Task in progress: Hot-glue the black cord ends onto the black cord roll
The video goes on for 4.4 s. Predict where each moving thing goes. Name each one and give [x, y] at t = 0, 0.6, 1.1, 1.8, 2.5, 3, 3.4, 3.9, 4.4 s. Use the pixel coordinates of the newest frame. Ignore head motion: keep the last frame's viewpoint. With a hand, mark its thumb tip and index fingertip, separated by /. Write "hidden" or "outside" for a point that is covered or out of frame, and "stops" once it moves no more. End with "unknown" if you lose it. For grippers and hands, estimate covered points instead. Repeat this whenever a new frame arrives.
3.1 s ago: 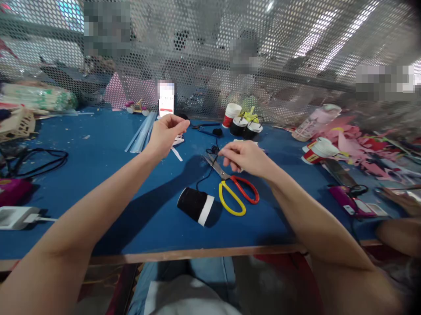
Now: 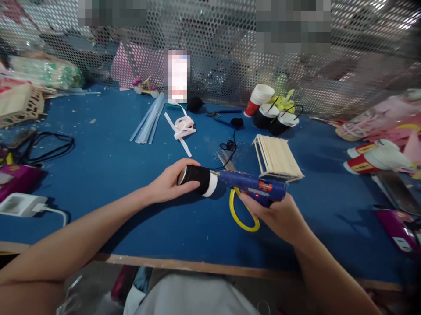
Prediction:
blue hot glue gun: [257, 186] [252, 195] [251, 196] [247, 202] [249, 201] [253, 198] [255, 191] [256, 192] [253, 196]
left hand: [198, 184]/[199, 167] [198, 180]/[198, 166] [198, 181]/[198, 166] [198, 179]/[198, 166] [198, 180]/[198, 166] [196, 187]/[201, 169] [195, 193]/[204, 174] [194, 194]/[205, 175] [195, 190]/[201, 172]
right hand: [241, 197]/[245, 199] [240, 203]/[243, 201] [241, 205]/[243, 202] [241, 209]/[242, 206] [242, 209]/[243, 204] [245, 205]/[244, 206] [244, 203]/[250, 206] [244, 205]/[251, 208] [243, 208]/[247, 207]

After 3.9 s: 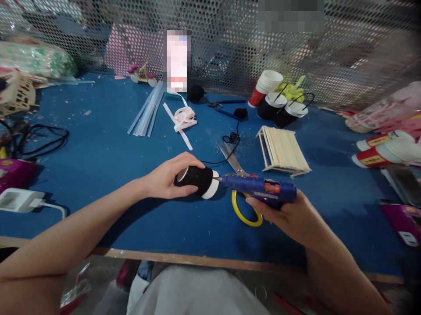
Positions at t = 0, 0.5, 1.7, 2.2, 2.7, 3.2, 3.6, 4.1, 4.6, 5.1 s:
cup wrapped in black cord: [199, 180] [198, 178] [200, 166] [203, 169] [209, 193] [211, 193] [212, 201] [215, 208] [216, 205] [216, 199]
blue hot glue gun: [262, 187] [258, 192] [304, 134] [286, 146] [305, 161] stops
loose black cord: [232, 141] [232, 141] [232, 141] [232, 141] [232, 141] [234, 162] [238, 164] [233, 160] [231, 157] [234, 150]
left hand: [195, 189]/[206, 169] [196, 184]/[203, 166] [198, 176]/[197, 154] [199, 182]/[201, 158] [206, 208]/[214, 176] [208, 200]/[210, 177] [212, 201]/[211, 188] [212, 213]/[214, 193] [209, 217]/[216, 189] [207, 213]/[218, 188]
right hand: [248, 200]/[255, 204] [247, 203]/[251, 203] [292, 142]/[298, 147] [285, 147]/[284, 149] [209, 182]/[207, 176] [245, 162]/[247, 166] [252, 157]/[255, 165] [240, 159]/[243, 168] [230, 165]/[235, 172] [226, 169]/[235, 177]

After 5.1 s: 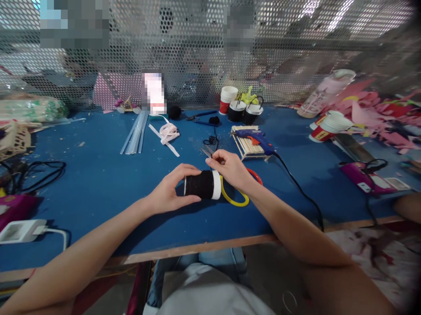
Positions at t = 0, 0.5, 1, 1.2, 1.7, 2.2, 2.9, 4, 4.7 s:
cup wrapped in black cord: [203, 185] [201, 180] [200, 186] [203, 192] [198, 186] [195, 181] [191, 176] stops
blue hot glue gun: [259, 140] [259, 140] [259, 140] [259, 140] [256, 137] [254, 135] [237, 147] [239, 176] [241, 175]
loose black cord: [212, 148] [212, 147] [209, 148] [207, 147] [205, 143] stops
left hand: [199, 199]/[202, 175] [199, 195]/[197, 165] [202, 195]/[201, 175] [204, 207]/[207, 177] [200, 199]/[201, 173] [196, 194]/[196, 169] [193, 186]/[193, 165] [193, 182]/[190, 166] [192, 180]/[190, 166]
right hand: [206, 160]/[215, 166] [204, 162]/[212, 165] [202, 163]/[208, 166] [198, 163]/[204, 166] [230, 138]/[231, 146] [259, 144]/[262, 143] [234, 165]/[232, 161] [230, 186]/[231, 184] unknown

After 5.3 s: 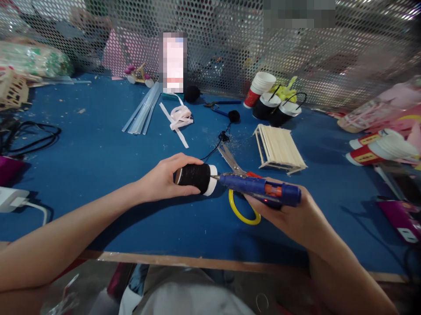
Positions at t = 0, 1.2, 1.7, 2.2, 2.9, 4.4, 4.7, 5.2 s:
left hand: [198, 191]/[203, 165] [197, 198]/[208, 173] [198, 199]/[208, 171] [202, 191]/[203, 168] stops

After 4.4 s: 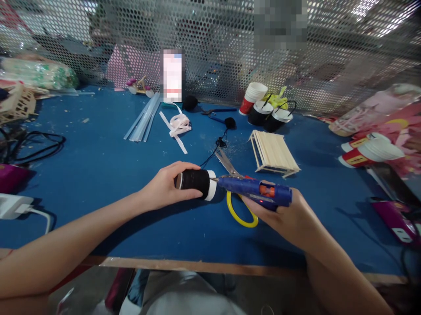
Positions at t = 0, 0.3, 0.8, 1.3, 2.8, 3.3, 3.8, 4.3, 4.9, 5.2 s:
cup wrapped in black cord: [197, 183] [196, 182] [197, 183] [198, 182] [203, 194] [205, 204] [206, 206] [207, 205] [208, 202] [209, 202]
blue hot glue gun: hidden [257, 194] [259, 190] [279, 149] [283, 154] stops
loose black cord: [220, 144] [220, 144] [220, 144] [220, 144] [225, 160] [227, 162] [224, 160] [223, 158] stops
left hand: [201, 194]/[201, 170] [200, 188]/[197, 171] [201, 191]/[199, 171] [200, 194]/[201, 169] [204, 208]/[207, 177] [206, 217]/[209, 190] [206, 225]/[213, 191] [205, 226]/[215, 189] [204, 225]/[216, 189] [204, 223]/[216, 188]

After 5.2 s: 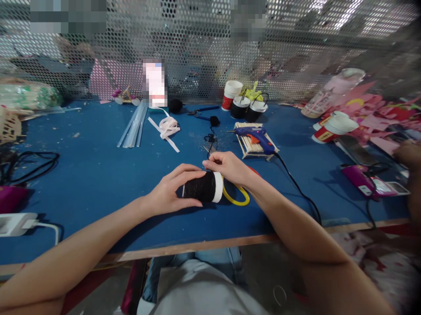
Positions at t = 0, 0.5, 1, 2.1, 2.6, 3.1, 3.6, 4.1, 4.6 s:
cup wrapped in black cord: [203, 186] [195, 173] [193, 173] [200, 187] [197, 181] [196, 180] [191, 171] stops
blue hot glue gun: [260, 137] [260, 137] [260, 137] hidden [253, 133] [255, 130] [243, 154] [240, 170] [240, 169]
left hand: [201, 206]/[207, 173] [197, 188]/[197, 160] [197, 184]/[193, 160] [203, 200]/[202, 175] [199, 194]/[198, 169] [199, 193]/[197, 168] [194, 182]/[191, 160] stops
right hand: [202, 161]/[210, 170] [208, 160]/[213, 170] [212, 151]/[207, 155] [232, 133]/[228, 135] [257, 138]/[260, 139] [263, 135]/[264, 134] [234, 168]/[233, 165] [231, 178]/[236, 180] [233, 177]/[239, 181]

